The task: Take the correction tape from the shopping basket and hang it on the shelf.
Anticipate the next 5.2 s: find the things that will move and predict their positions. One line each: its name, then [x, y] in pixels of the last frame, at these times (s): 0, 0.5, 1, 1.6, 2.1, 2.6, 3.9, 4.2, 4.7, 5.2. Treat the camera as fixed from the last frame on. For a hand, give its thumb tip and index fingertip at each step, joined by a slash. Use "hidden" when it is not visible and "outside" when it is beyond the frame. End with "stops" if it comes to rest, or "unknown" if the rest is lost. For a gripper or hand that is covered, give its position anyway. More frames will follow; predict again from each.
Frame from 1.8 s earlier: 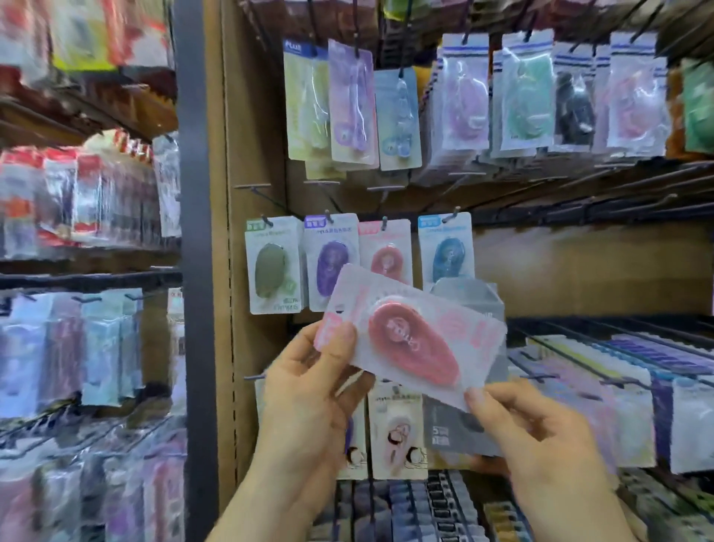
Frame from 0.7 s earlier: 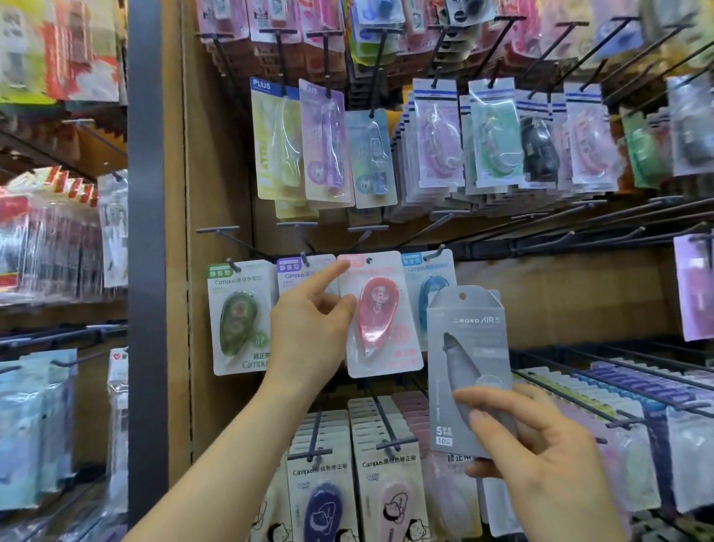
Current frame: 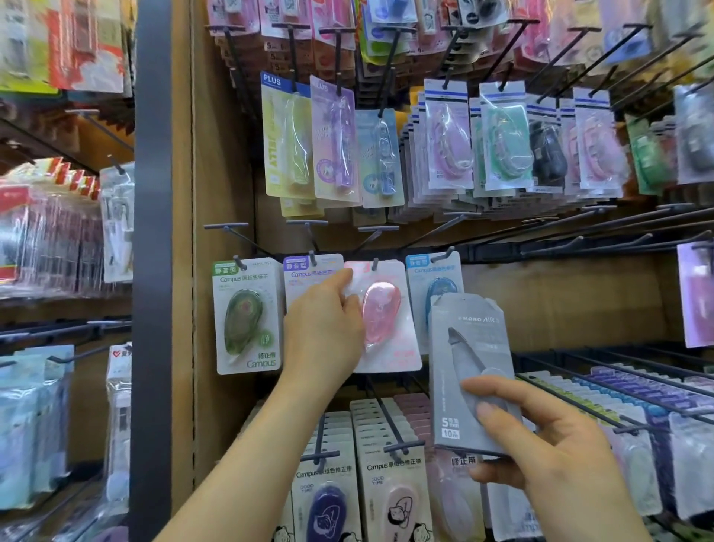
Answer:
gray MONO AIR correction tape box: [472, 374] [463, 382] [553, 381] outside outside outside outside hidden hidden hidden
left hand: [350, 286]/[345, 256] [351, 296]/[356, 265] [507, 342]/[478, 297] outside outside/[713, 220] [700, 288]/[680, 228] unknown
right hand: [470, 409]/[460, 393] [467, 425]/[459, 411] [552, 444]/[574, 379] outside outside outside outside outside unknown

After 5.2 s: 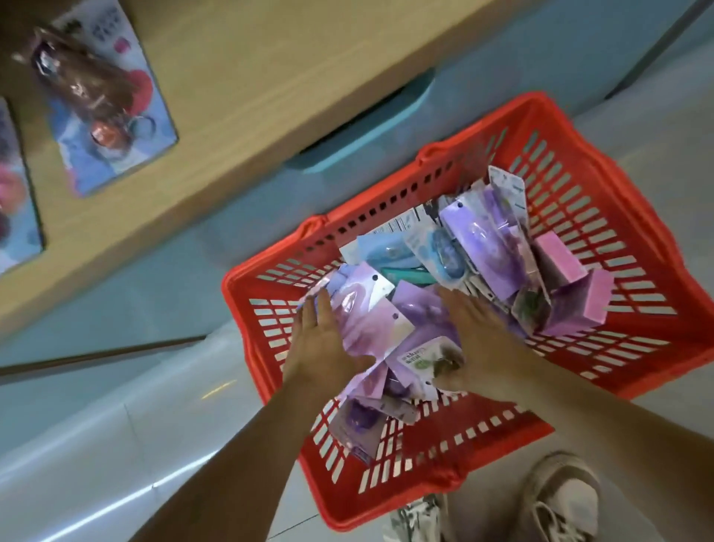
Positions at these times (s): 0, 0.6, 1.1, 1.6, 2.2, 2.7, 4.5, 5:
slim pink correction tape pack: [377, 333] [383, 345] [382, 332] [368, 348] hidden hidden hidden hidden
slim pink correction tape pack: [357, 296] [362, 324] [355, 309] [315, 331] hidden hidden hidden hidden
green Campus correction tape pack: [437, 361] [458, 339] [463, 338] [490, 322] hidden hidden hidden hidden
blue MONO AIR correction tape box: [332, 286] [330, 293] [330, 287] [323, 232] hidden hidden hidden hidden
left hand: [375, 353]/[319, 284] [376, 365]/[345, 323] [376, 344]/[336, 313] [376, 360]/[341, 335] unknown
right hand: [430, 377]/[439, 281] [450, 345]/[463, 315] [451, 360]/[448, 295] [471, 316]/[484, 253] unknown

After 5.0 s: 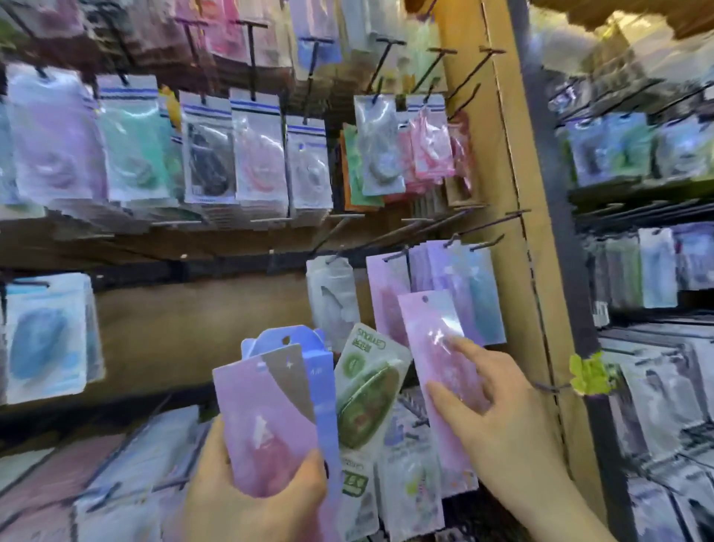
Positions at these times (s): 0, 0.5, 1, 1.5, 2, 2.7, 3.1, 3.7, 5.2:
slim pink correction tape pack: [446, 374] [420, 302] [421, 303] [393, 295] [377, 306] [377, 306] [377, 306] hidden hidden
slim pink correction tape pack: [70, 526] [291, 424] [277, 419] [275, 420] [281, 424] [226, 462] [231, 533] outside hidden
green Campus correction tape pack: [200, 462] [379, 380] [367, 377] [362, 373] [364, 367] [389, 380] [310, 406] [120, 523] outside
blue MONO AIR correction tape box: [146, 449] [329, 372] [321, 373] [314, 368] [313, 368] [263, 396] [277, 489] [61, 422] outside
right hand: [427, 380]/[438, 340] [405, 308]/[414, 269] [408, 299]/[414, 272] [383, 304]/[401, 286] [357, 387]/[372, 323] [417, 394]/[397, 350] [318, 430]/[367, 367] outside/[126, 489] outside

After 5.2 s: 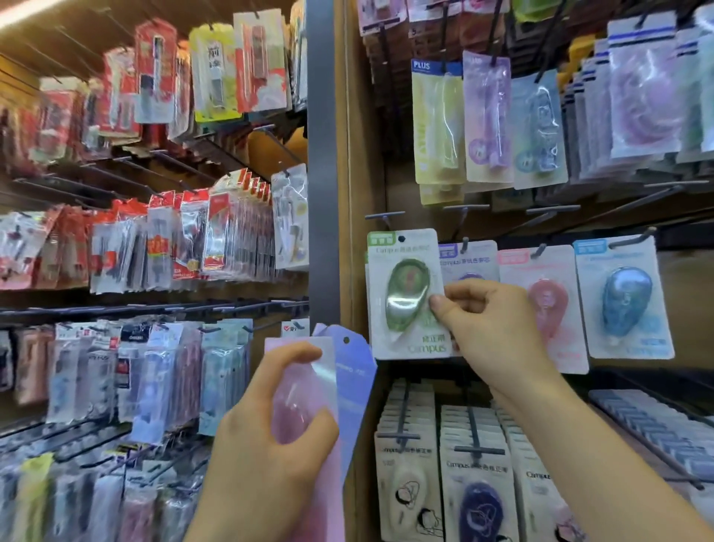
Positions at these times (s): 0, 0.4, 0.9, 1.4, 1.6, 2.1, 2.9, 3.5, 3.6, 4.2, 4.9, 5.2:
slim pink correction tape pack: [303, 436] [307, 422] [314, 426] [307, 420] [303, 422] [322, 370] [325, 381] [425, 436] [456, 440] outside outside outside
green Campus correction tape pack: [406, 294] [388, 299] [393, 290] [389, 276] [393, 281] [393, 277] [394, 285] [395, 294] [395, 294] [395, 294] hidden hidden
blue MONO AIR correction tape box: [353, 386] [360, 386] [374, 384] [374, 383] [377, 374] [385, 339] [388, 351] [485, 388] [526, 403] outside hidden hidden
left hand: [325, 432]/[333, 353] [325, 419]/[339, 316] [335, 408]/[352, 317] [329, 415]/[352, 310] [339, 399]/[321, 274] [351, 351]/[358, 302] [356, 363]/[353, 328] [442, 409]/[433, 338] [470, 416]/[468, 352] outside outside outside
right hand: [430, 295]/[428, 291] [412, 300]/[415, 319] [416, 290]/[414, 303] [412, 271]/[407, 285] [417, 280]/[418, 297] [414, 291]/[415, 308] [416, 299]/[431, 322] [457, 389]/[517, 278] [492, 392]/[552, 290] outside unknown

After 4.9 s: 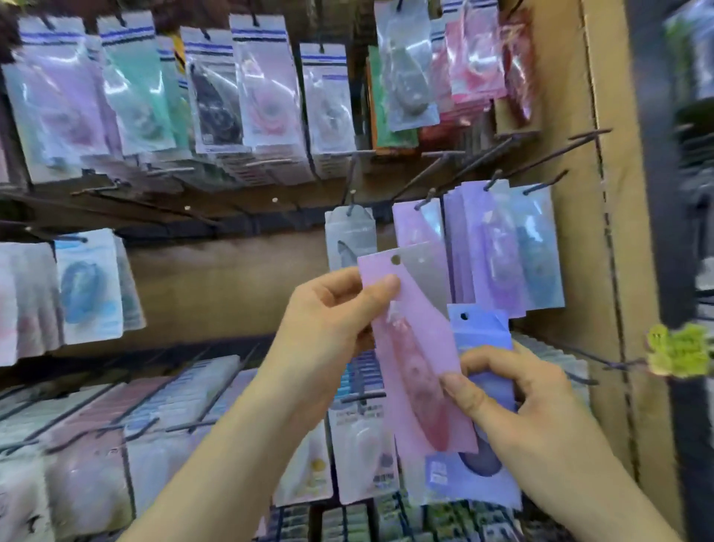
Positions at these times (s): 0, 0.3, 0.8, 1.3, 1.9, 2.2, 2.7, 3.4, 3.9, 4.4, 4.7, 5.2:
slim pink correction tape pack: [415, 352] [431, 265] [446, 267] [428, 261] [428, 256] [428, 256] [428, 256] [428, 256] [428, 256] [428, 256] [428, 256] hidden
blue MONO AIR correction tape box: [482, 408] [529, 372] [537, 395] [565, 384] [478, 349] [424, 325] [286, 271] [292, 270] [297, 264] [296, 260] [296, 260] hidden
left hand: [397, 287]/[408, 285] [421, 195]/[422, 197] [422, 197]/[428, 173] [408, 228]/[415, 188] [454, 292]/[446, 273] [405, 299]/[398, 261] [273, 233]/[264, 183] [277, 236]/[275, 202] [288, 243]/[283, 209] [244, 323]/[270, 316] outside outside
right hand: [444, 389]/[440, 382] [498, 341]/[497, 317] [511, 361]/[502, 340] [584, 393]/[541, 317] [510, 373]/[489, 317] [467, 368]/[458, 300] [357, 339]/[351, 287] [300, 309]/[289, 254] [342, 313]/[329, 275] [353, 362]/[337, 342] [304, 530]/[274, 515] outside

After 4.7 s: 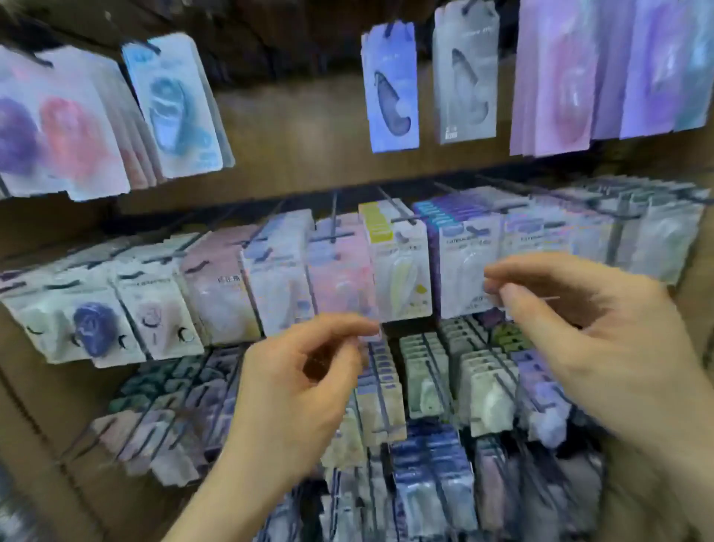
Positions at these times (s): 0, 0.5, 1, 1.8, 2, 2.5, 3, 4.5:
left hand: [361, 346]/[385, 334] outside outside outside outside outside outside outside
right hand: [507, 294]/[482, 280] outside outside outside outside outside outside outside

